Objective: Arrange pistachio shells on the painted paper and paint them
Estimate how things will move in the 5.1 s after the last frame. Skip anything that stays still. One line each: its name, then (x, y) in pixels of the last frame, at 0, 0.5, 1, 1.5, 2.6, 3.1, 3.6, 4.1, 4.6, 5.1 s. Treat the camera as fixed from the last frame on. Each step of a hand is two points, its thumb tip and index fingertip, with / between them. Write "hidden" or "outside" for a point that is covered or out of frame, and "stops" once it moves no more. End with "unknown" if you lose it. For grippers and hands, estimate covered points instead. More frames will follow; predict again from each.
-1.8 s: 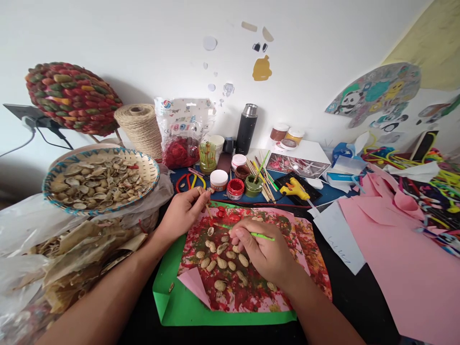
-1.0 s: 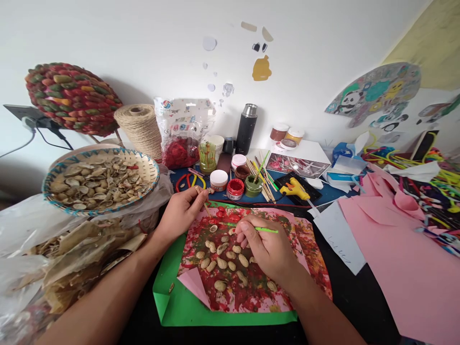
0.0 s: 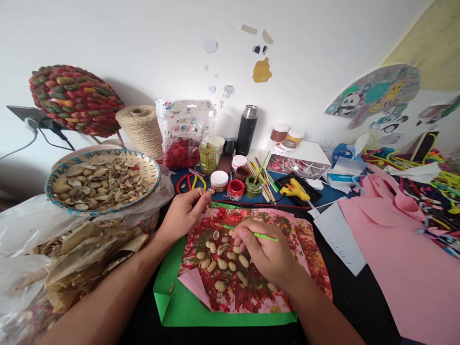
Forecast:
green paintbrush: (249, 232) (241, 235) (261, 229) (262, 228) (255, 234) (252, 233) (251, 234) (254, 233) (258, 228) (255, 224)
thin wooden stick: (208, 205) (208, 205) (202, 201) (210, 219) (211, 215) (208, 210) (205, 200) stops
pistachio shell: (216, 235) (216, 235) (216, 235) (216, 235) (214, 233) (212, 230) (212, 230) (212, 230) (216, 224) (216, 223)
left hand: (211, 194)/(203, 208) (212, 193)/(204, 207) (207, 190)/(202, 205) (217, 201)/(205, 218) (218, 201)/(210, 215) (214, 196)/(206, 210) (209, 190)/(205, 203) stops
right hand: (239, 227)/(234, 244) (233, 231)/(229, 245) (254, 220)/(245, 238) (255, 218)/(247, 238) (246, 227)/(241, 245) (244, 226)/(238, 244) (243, 227)/(238, 244) (247, 226)/(239, 244) (250, 221)/(242, 238) (249, 217)/(241, 231)

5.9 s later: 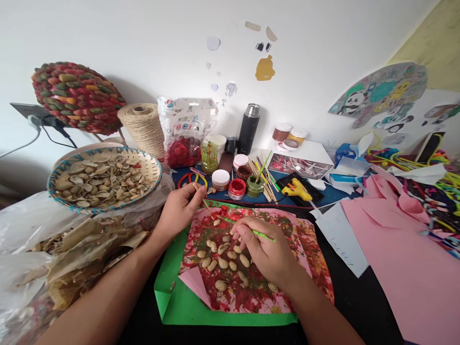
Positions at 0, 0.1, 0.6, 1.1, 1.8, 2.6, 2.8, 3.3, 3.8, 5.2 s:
green paintbrush: (247, 229) (248, 229) (251, 228) (253, 228) (258, 227) (257, 225) (256, 226) (256, 226) (255, 229) (249, 233)
thin wooden stick: (204, 203) (205, 203) (204, 202) (210, 209) (211, 210) (208, 204) (210, 206) (212, 210) (209, 204) (209, 204)
left hand: (206, 187)/(199, 202) (208, 188)/(199, 203) (207, 189)/(201, 204) (214, 196)/(208, 209) (215, 195)/(209, 209) (213, 192)/(208, 207) (214, 194)/(209, 208) (216, 197)/(210, 210) (215, 192)/(211, 206) (214, 193)/(207, 207)
right hand: (239, 224)/(233, 237) (239, 225)/(233, 237) (242, 222)/(235, 236) (246, 221)/(240, 239) (250, 219)/(241, 234) (249, 218)/(241, 233) (248, 218)/(240, 234) (248, 218)/(240, 233) (249, 220)/(241, 238) (241, 227)/(236, 242)

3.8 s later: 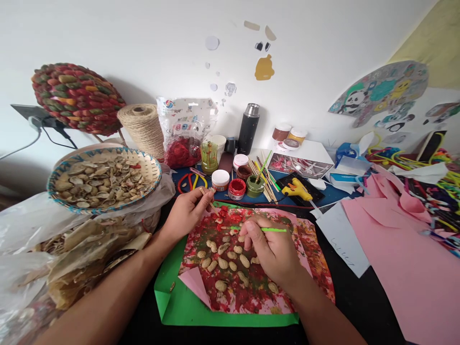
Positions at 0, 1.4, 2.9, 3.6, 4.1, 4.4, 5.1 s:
green paintbrush: (255, 229) (249, 233) (248, 233) (256, 225) (250, 233) (247, 235) (250, 232)
left hand: (215, 192)/(211, 206) (214, 194)/(207, 208) (216, 193)/(209, 207) (208, 190)/(204, 205) stops
right hand: (249, 220)/(241, 238) (241, 227)/(236, 243) (240, 226)/(236, 244) (250, 218)/(244, 236) (241, 227)/(238, 246) (237, 231)/(234, 247) (241, 228)/(237, 244)

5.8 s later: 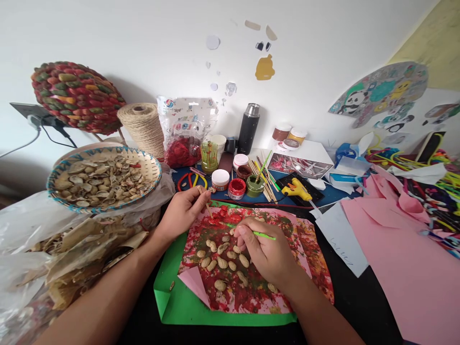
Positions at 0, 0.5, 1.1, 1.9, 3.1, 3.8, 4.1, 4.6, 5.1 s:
green paintbrush: (247, 231) (246, 234) (248, 234) (238, 239) (250, 230) (258, 229) stops
thin wooden stick: (207, 204) (207, 204) (207, 204) (207, 204) (208, 205) (205, 204) (206, 222) (210, 217) (211, 214)
pistachio shell: (213, 246) (213, 246) (213, 246) (213, 246) (213, 246) (213, 246) (213, 246) (216, 236) (217, 235)
left hand: (211, 192)/(203, 206) (210, 192)/(203, 206) (211, 192)/(203, 206) (212, 193)/(205, 206) (212, 193)/(205, 206) (209, 190)/(203, 204) (219, 203)/(206, 220) (218, 202)/(208, 217) (217, 199)/(208, 213)
right hand: (240, 224)/(238, 243) (238, 228)/(234, 245) (238, 228)/(234, 245) (227, 236)/(221, 247) (242, 223)/(236, 238) (251, 220)/(243, 238) stops

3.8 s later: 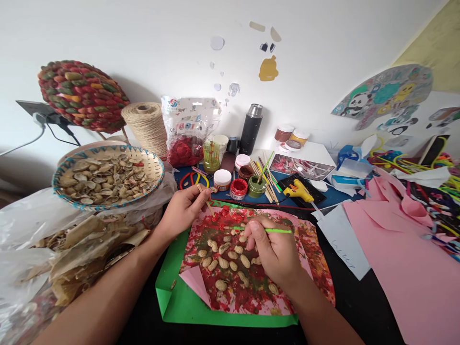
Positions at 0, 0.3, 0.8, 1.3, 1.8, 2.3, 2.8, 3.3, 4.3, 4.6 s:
green paintbrush: (260, 230) (266, 229) (265, 229) (264, 231) (255, 233) (252, 238) (256, 231) stops
thin wooden stick: (207, 203) (209, 222) (212, 216) (214, 214) (214, 214) (213, 213) (213, 210) stops
pistachio shell: (214, 246) (214, 246) (218, 236) (219, 235) (219, 236) (221, 231) (223, 224) stops
left hand: (211, 189)/(205, 204) (222, 203)/(208, 219) (220, 202)/(210, 217) (219, 199)/(210, 213) (218, 199)/(209, 213) (218, 198)/(210, 212) (218, 197)/(211, 209) stops
right hand: (253, 221)/(245, 238) (259, 219)/(250, 237) (259, 219)/(249, 236) (256, 220)/(247, 238) (248, 224)/(243, 245) (244, 230)/(240, 251) (249, 223)/(244, 241) (247, 222)/(242, 240) (250, 221)/(245, 239) (252, 222)/(246, 240)

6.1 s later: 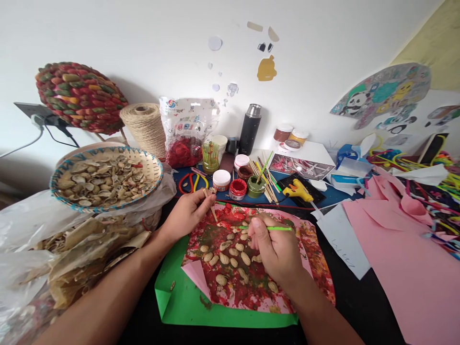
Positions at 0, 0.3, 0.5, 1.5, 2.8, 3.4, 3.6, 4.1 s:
green paintbrush: (262, 226) (260, 229) (261, 232) (252, 233) (252, 231) (253, 232) (248, 234) (253, 231)
right hand: (255, 219)/(250, 238) (253, 220)/(248, 239) (254, 223)/(246, 240) (243, 226)/(241, 246) (246, 224)/(241, 243) (245, 225)/(242, 245) (241, 228)/(237, 245) (246, 224)/(241, 241)

